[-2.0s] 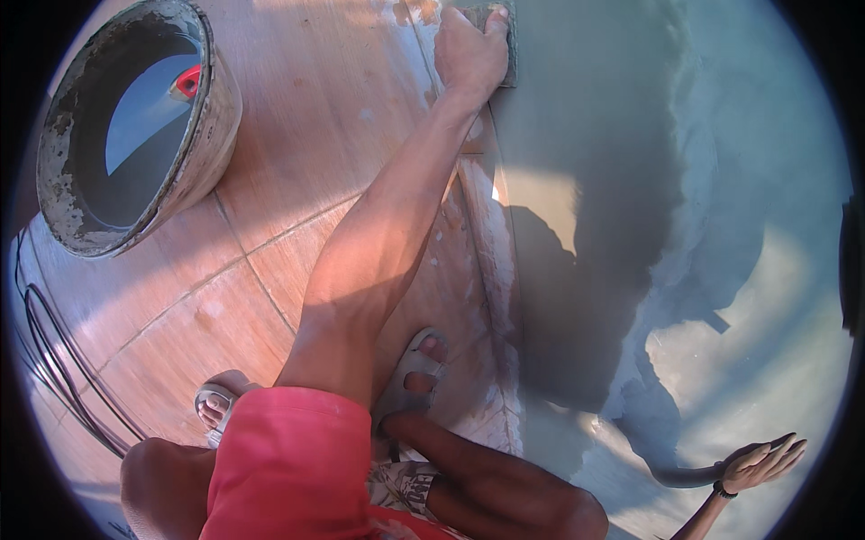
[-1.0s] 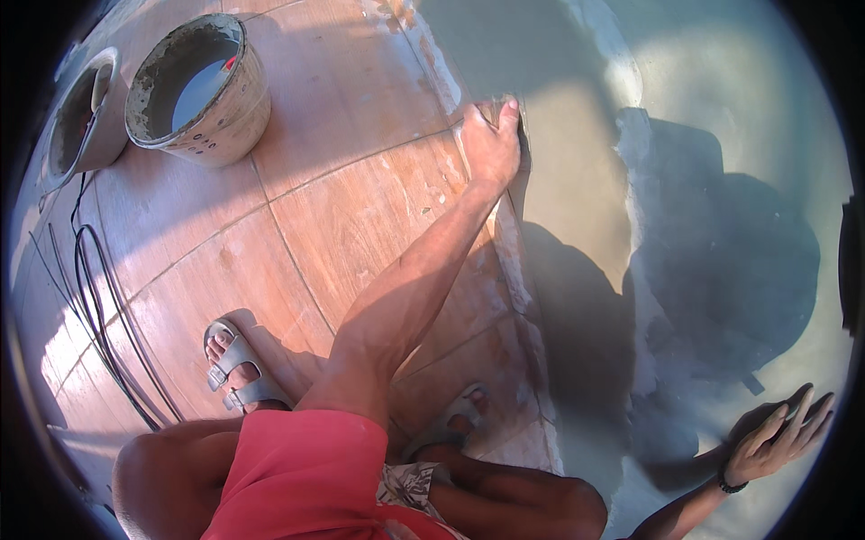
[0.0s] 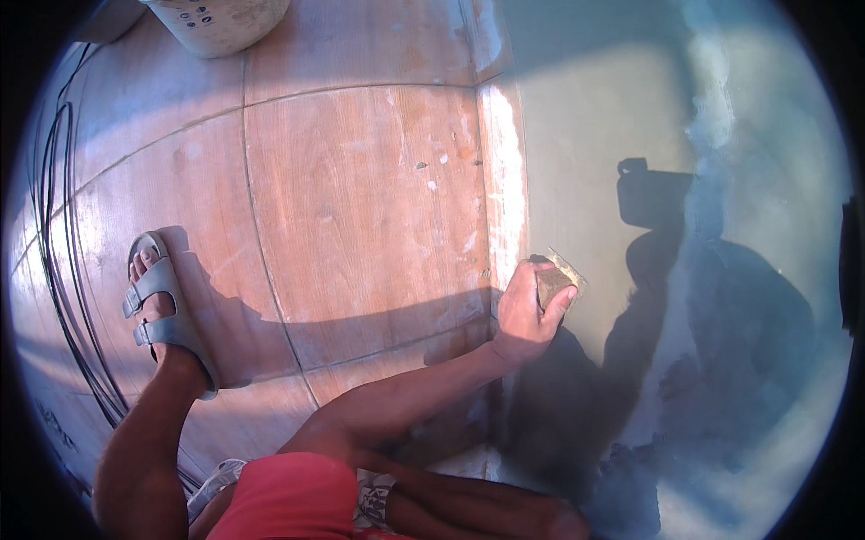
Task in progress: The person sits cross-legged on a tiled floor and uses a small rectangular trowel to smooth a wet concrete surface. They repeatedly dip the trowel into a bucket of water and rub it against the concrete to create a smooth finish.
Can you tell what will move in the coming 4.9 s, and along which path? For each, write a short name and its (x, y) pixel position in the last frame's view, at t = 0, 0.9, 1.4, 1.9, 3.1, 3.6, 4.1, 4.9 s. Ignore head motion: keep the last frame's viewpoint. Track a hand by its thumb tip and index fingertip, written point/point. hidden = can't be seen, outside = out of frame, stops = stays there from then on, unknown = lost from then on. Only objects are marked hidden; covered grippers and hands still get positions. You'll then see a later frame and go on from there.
small rectangular wooden trowel: (557, 281) (605, 272) (523, 185) (554, 224) (559, 150) (552, 137) (547, 182) (567, 321)
left hand: (570, 274)/(543, 255) (634, 285)/(608, 249) (532, 185)/(504, 169) (565, 222)/(536, 209) (565, 154)/(543, 135) (557, 142)/(536, 126) (546, 184)/(531, 158) (567, 343)/(563, 305)

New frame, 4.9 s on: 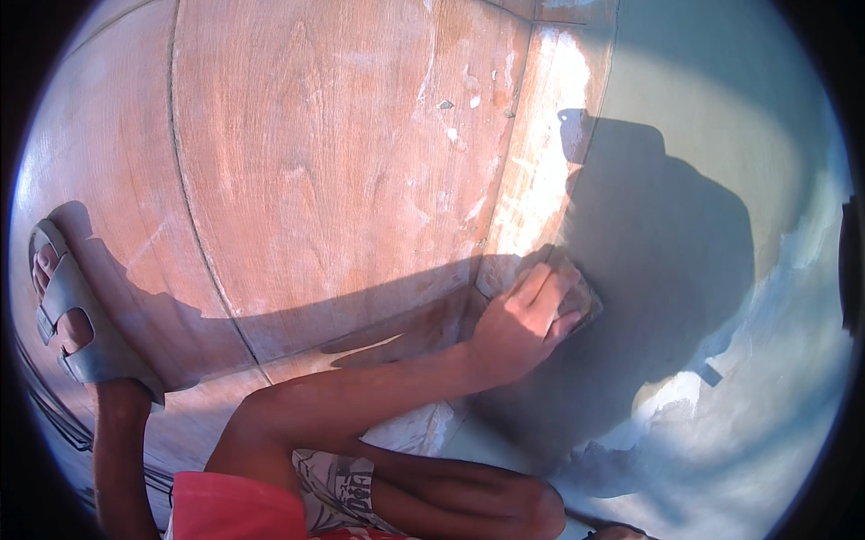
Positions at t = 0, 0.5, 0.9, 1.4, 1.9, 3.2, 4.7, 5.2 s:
small rectangular wooden trowel: (574, 297) (645, 298) (662, 321) (649, 323) (716, 277) hidden hidden hidden
cement-stained white water bucket: hidden hidden hidden hidden hidden hidden (233, 67) (240, 96)
left hand: (571, 319)/(573, 282) (635, 325)/(649, 305) (653, 344)/(669, 325) (652, 329)/(657, 306) (720, 276)/(728, 248) unknown

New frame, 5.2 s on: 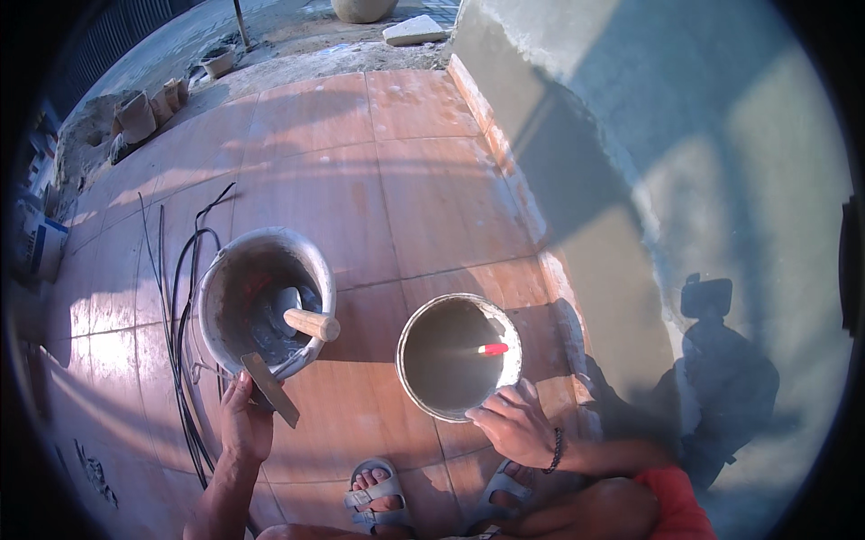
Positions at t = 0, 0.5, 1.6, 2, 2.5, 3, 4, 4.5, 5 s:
small rectangular wooden trowel: (269, 389) (380, 370) (481, 378) (452, 362) (462, 339) (636, 287) (691, 398) (666, 363) (641, 324)
left hand: (243, 373)/(256, 363) (382, 394)/(370, 341) (459, 394)/(479, 359) (436, 389)/(449, 354) (457, 362)/(442, 317) (636, 262)/(620, 262) (686, 404)/(674, 380) (671, 368)/(654, 351) (660, 328)/(638, 318)
right hand: (480, 424)/(474, 415) (534, 412)/(526, 388) (562, 466)/(558, 448) (563, 468)/(560, 450) (656, 477)/(663, 458) unknown

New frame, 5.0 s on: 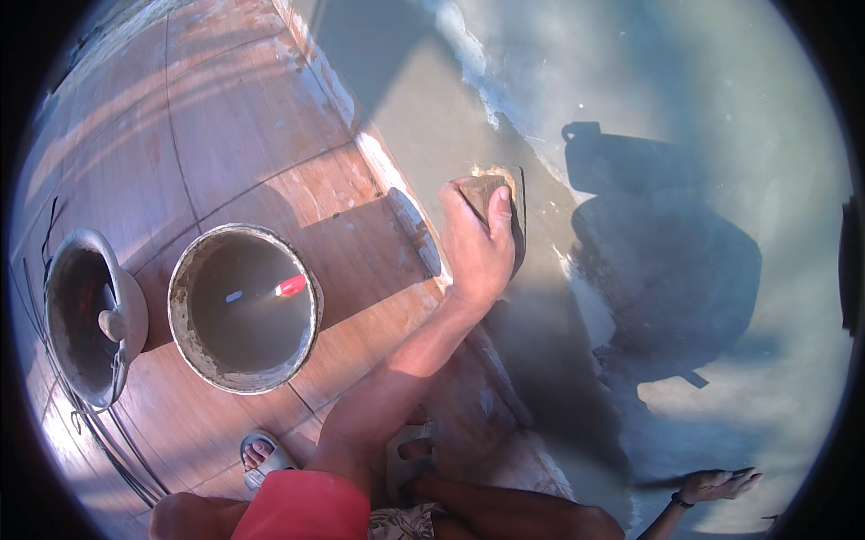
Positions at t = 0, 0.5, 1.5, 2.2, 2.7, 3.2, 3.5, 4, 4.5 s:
small rectangular wooden trowel: (492, 202) (458, 164) (557, 168) (481, 219) (629, 395) (606, 374) (552, 257) (567, 282) (562, 285)
left hand: (522, 205)/(485, 194) (470, 156)/(447, 159) (575, 178)/(536, 157) (494, 224)/(467, 209) (620, 389)/(609, 359) (598, 357)/(579, 335) (568, 271)/(540, 260) (574, 285)/(543, 275) (567, 293)/(560, 276)

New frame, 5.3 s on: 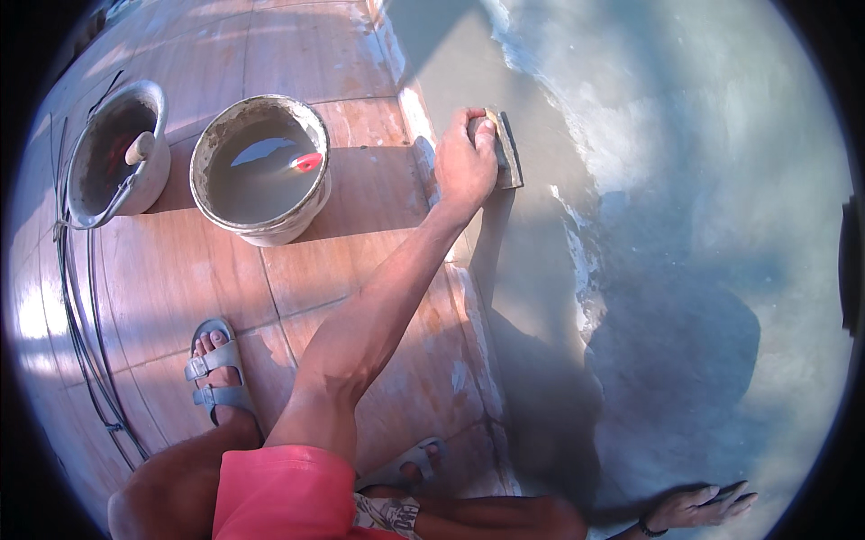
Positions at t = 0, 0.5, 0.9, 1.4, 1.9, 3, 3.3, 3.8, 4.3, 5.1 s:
small rectangular wooden trowel: (499, 148) (485, 142) (545, 255) (558, 234) (521, 196) (479, 130) (517, 120) (503, 99) (482, 94) (545, 171)
left hand: (500, 140)/(493, 130) (485, 129)/(479, 121) (532, 234)/(530, 216) (558, 240)/(559, 224) (520, 184)/(518, 172) (471, 111)/(469, 102) (517, 114)/(513, 104) (495, 91)/(491, 85) (474, 85)/(470, 75) (546, 179)/(542, 157)
right hand: (718, 487)/(749, 480) (715, 491)/(743, 489) (715, 489)/(742, 494) (713, 495)/(741, 501) (710, 493)/(735, 499) (713, 491)/(741, 495) (705, 499)/(739, 498) (711, 493)/(744, 492) stops

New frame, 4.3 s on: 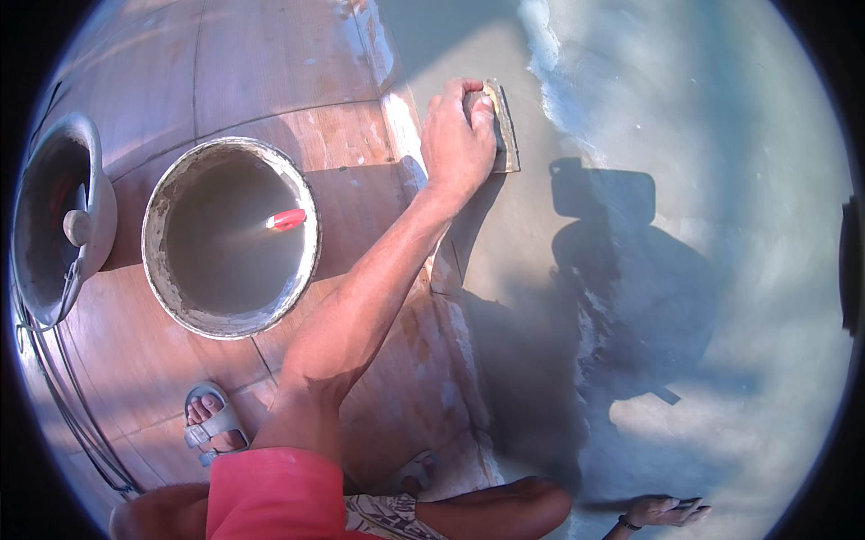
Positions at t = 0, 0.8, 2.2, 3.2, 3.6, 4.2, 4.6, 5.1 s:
small rectangular wooden trowel: (496, 127) (560, 232) (577, 404) (583, 354) (580, 266) (487, 220) (527, 377) (489, 264)
left hand: (489, 117)/(483, 100) (560, 242)/(558, 215) (571, 395)/(576, 376) (583, 347)/(583, 325) (577, 279)/(575, 253) (484, 215)/(450, 191) (521, 378)/(504, 349) (493, 269)/(468, 246)
right hand: (678, 500)/(704, 497) (680, 500)/(705, 496) (668, 496)/(685, 497) (674, 495)/(692, 493) (674, 492)/(696, 491) (674, 495)/(698, 505) stops

